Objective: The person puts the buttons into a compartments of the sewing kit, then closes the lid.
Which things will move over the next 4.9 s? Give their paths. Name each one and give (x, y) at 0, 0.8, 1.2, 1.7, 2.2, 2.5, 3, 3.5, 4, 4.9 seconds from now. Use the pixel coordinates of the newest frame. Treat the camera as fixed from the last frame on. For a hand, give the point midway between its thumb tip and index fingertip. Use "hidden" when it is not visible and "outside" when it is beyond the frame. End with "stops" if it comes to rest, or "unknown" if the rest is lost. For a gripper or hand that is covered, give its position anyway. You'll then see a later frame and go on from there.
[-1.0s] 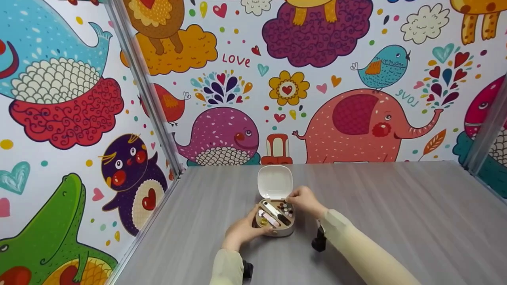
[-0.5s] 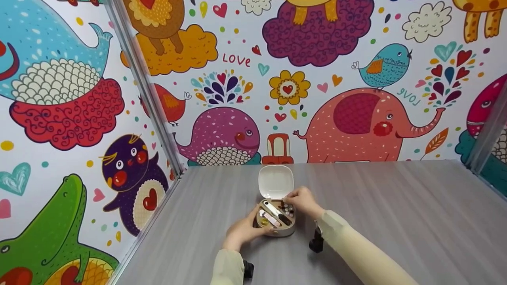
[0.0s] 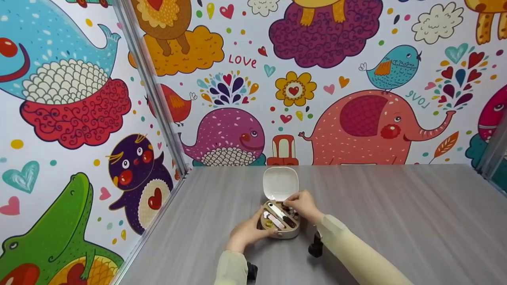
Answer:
left hand: (269, 220) (270, 221) (269, 221) (268, 221) (268, 221) (263, 213) (254, 197) (253, 187) (255, 178) (265, 180)
right hand: (285, 207) (283, 210) (285, 209) (295, 214) (293, 220) stops

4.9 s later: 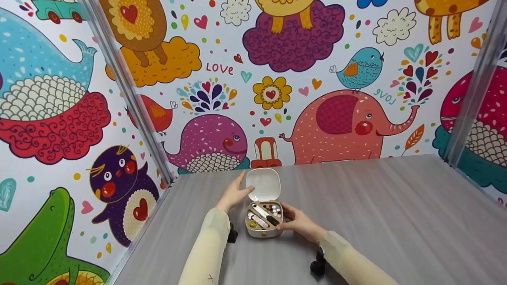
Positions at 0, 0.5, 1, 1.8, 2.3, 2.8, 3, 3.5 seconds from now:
left hand: (248, 182) (251, 180) (251, 180) (247, 178) (255, 189) (255, 197) (254, 203) (256, 217)

